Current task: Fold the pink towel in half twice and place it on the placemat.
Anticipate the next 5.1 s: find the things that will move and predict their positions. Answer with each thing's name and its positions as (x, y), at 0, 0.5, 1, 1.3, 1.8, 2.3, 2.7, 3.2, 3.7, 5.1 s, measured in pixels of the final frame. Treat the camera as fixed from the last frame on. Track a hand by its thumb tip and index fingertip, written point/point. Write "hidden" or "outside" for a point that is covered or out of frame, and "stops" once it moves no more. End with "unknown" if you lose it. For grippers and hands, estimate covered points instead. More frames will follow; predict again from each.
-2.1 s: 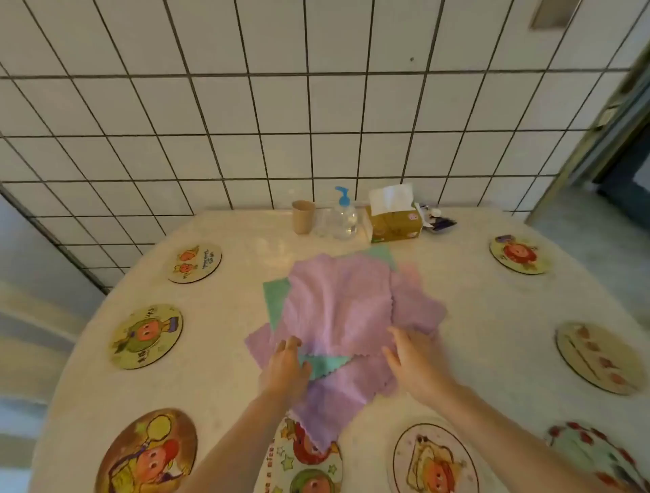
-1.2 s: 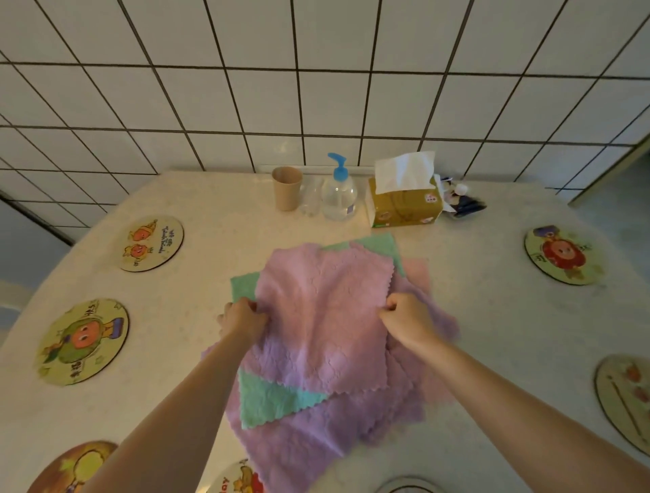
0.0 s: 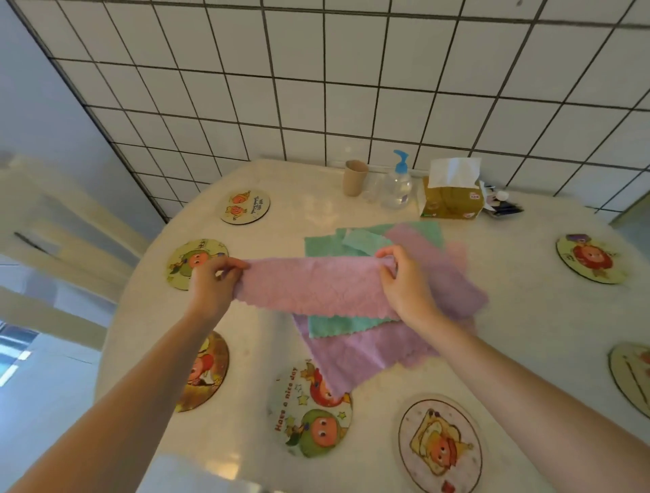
pink towel with grey back: (315, 284) (175, 361) (167, 369) (186, 380) (178, 376) (178, 401) (203, 375) (219, 362) (214, 357) (206, 316)
left hand: (234, 271)/(248, 268) (113, 331)/(133, 321) (112, 373)/(122, 360) (128, 446)/(146, 396) (119, 440)/(131, 410) (128, 431)/(133, 428) (164, 341)/(166, 343) (180, 337)/(178, 330) (179, 320)/(173, 320) (166, 346)/(161, 321)
right hand: (383, 265)/(378, 255) (262, 343)/(257, 334) (253, 381)/(243, 367) (256, 432)/(258, 413) (255, 455)/(237, 428) (262, 453)/(250, 464) (286, 360)/(288, 356) (294, 344)/(295, 332) (293, 342)/(292, 341) (263, 371)/(253, 363)

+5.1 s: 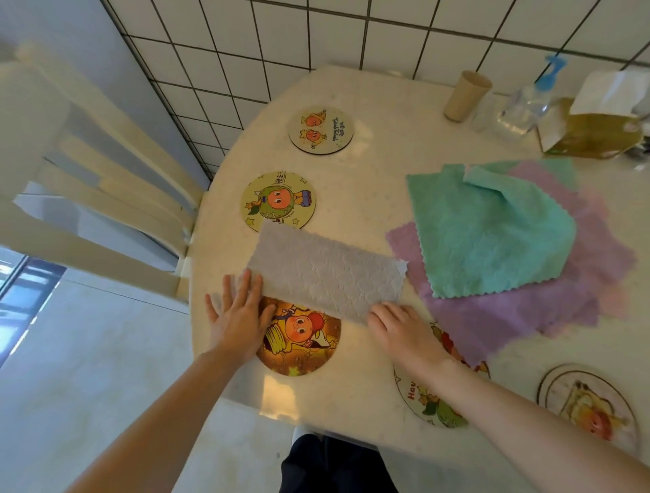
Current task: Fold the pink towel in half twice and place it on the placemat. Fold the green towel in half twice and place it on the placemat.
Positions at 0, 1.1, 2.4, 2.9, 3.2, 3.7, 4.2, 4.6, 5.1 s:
pink towel with grey back: (326, 271) (315, 303) (303, 277) (301, 276) (313, 263) (318, 155) (322, 128) stops
left hand: (273, 302)/(258, 273) (289, 342)/(304, 334) (283, 272)/(259, 267) (283, 275)/(251, 249) (296, 262)/(271, 241) (292, 137)/(289, 133) (303, 111)/(296, 90) (297, 121)/(295, 102) (391, 223)/(397, 209)
right hand: (388, 333)/(376, 324) (363, 328)/(348, 323) (335, 251)/(341, 234) (321, 281)/(316, 250) (330, 247)/(343, 247) (340, 139)/(345, 143) (344, 123)/(344, 121) (364, 135)/(366, 130) (456, 212)/(452, 203)

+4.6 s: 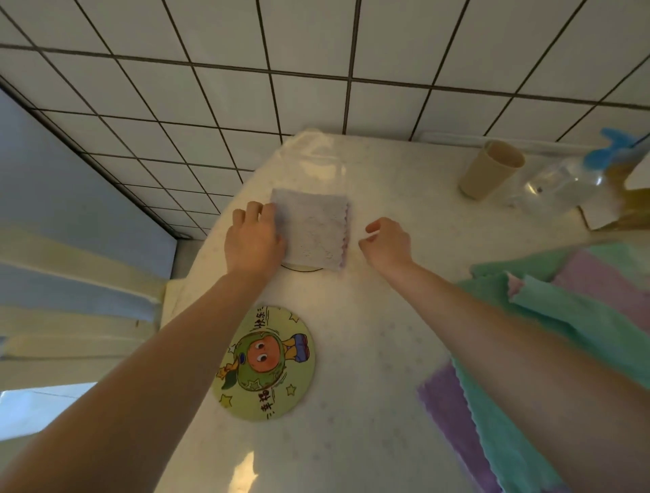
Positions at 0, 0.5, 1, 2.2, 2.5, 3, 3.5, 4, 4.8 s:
green towel with pink back: (569, 341) (569, 341) (534, 370) (384, 383) (333, 433) outside outside (327, 448) (328, 448)
left hand: (275, 235)/(269, 207) (427, 385)/(429, 355) (557, 373)/(568, 320) (321, 426)/(281, 423) outside outside outside (241, 440)/(231, 450) outside
right hand: (367, 239)/(367, 229) (517, 366)/(508, 351) (641, 354)/outside (582, 367)/(544, 344) outside outside outside (413, 420)/(425, 425) outside

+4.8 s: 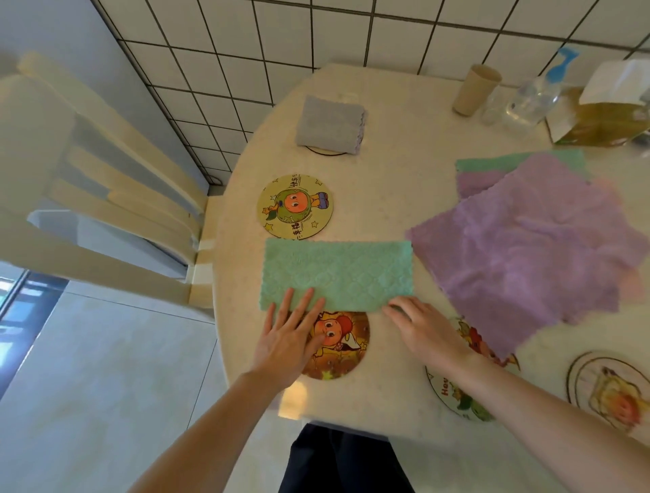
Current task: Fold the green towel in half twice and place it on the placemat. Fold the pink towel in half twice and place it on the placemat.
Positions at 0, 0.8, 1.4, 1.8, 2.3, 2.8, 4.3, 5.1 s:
green towel with pink back: (337, 274) (362, 298) (343, 328) (329, 305) (328, 303) (331, 304) (300, 203) (296, 203)
left hand: (324, 333)/(320, 298) (379, 336)/(382, 311) (329, 383)/(341, 361) (301, 315)/(299, 326) (293, 306)/(287, 319) (306, 305)/(294, 313) (276, 185)/(271, 182) (416, 273)/(418, 250)
right hand: (407, 336)/(388, 311) (433, 289)/(412, 278) (395, 344)/(377, 339) (356, 290)/(361, 299) (358, 286)/(363, 292) (345, 286)/(352, 284) (324, 215)/(324, 215) (491, 279)/(487, 277)

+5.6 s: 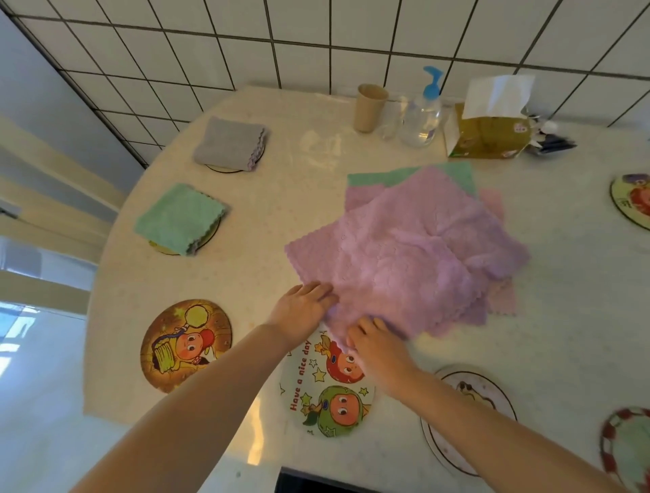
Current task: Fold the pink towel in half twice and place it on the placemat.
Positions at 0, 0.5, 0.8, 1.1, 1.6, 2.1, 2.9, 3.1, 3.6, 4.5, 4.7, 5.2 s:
pink towel with grey back: (384, 264) (404, 245) (367, 243) (286, 255) (191, 206) (239, 343) (240, 328) (246, 317) (248, 313) (242, 314) (240, 315) (238, 329)
left hand: (317, 318)/(337, 299) (319, 272)/(325, 265) (269, 239)/(275, 236) (194, 244)/(190, 255) (26, 218)/(38, 214) (162, 434)/(175, 423) (161, 318)/(157, 326) (170, 299)/(163, 317) (174, 286)/(172, 301) (193, 389)/(181, 351) (192, 382)/(177, 348) (260, 370)/(266, 341)
right hand: (347, 347)/(348, 327) (368, 265)/(366, 250) (374, 241)/(370, 220) (345, 221)/(332, 213) (286, 169)/(272, 163) (329, 400)/(311, 392) (302, 293)/(304, 291) (305, 275)/(307, 277) (305, 271)/(310, 274) (334, 365)/(304, 335) (332, 361)/(307, 341) (267, 390)/(248, 387)

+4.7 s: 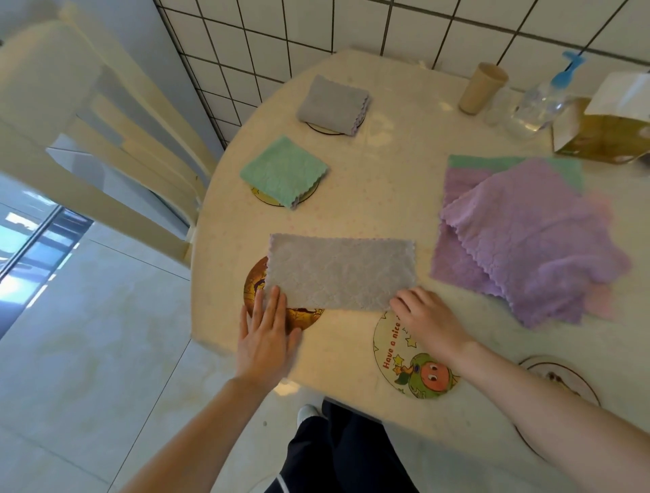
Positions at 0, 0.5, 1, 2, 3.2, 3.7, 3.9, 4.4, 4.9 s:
pink towel with grey back: (341, 272) (351, 283) (338, 320) (319, 305) (284, 281) (286, 290) stops
left hand: (300, 325)/(281, 292) (370, 324)/(370, 301) (321, 353)/(342, 335) (284, 306)/(280, 320) (251, 266)/(251, 268) (257, 266)/(253, 257) (260, 263)/(254, 250) (415, 284)/(412, 264) (498, 302)/(527, 276)
right hand: (426, 331)/(402, 308) (386, 343)/(370, 337) (395, 327)/(363, 300) (347, 287)/(360, 306) (301, 277)/(308, 275) (306, 309)/(309, 308) (332, 326)/(336, 321) (503, 315)/(500, 307) (525, 322)/(528, 303)

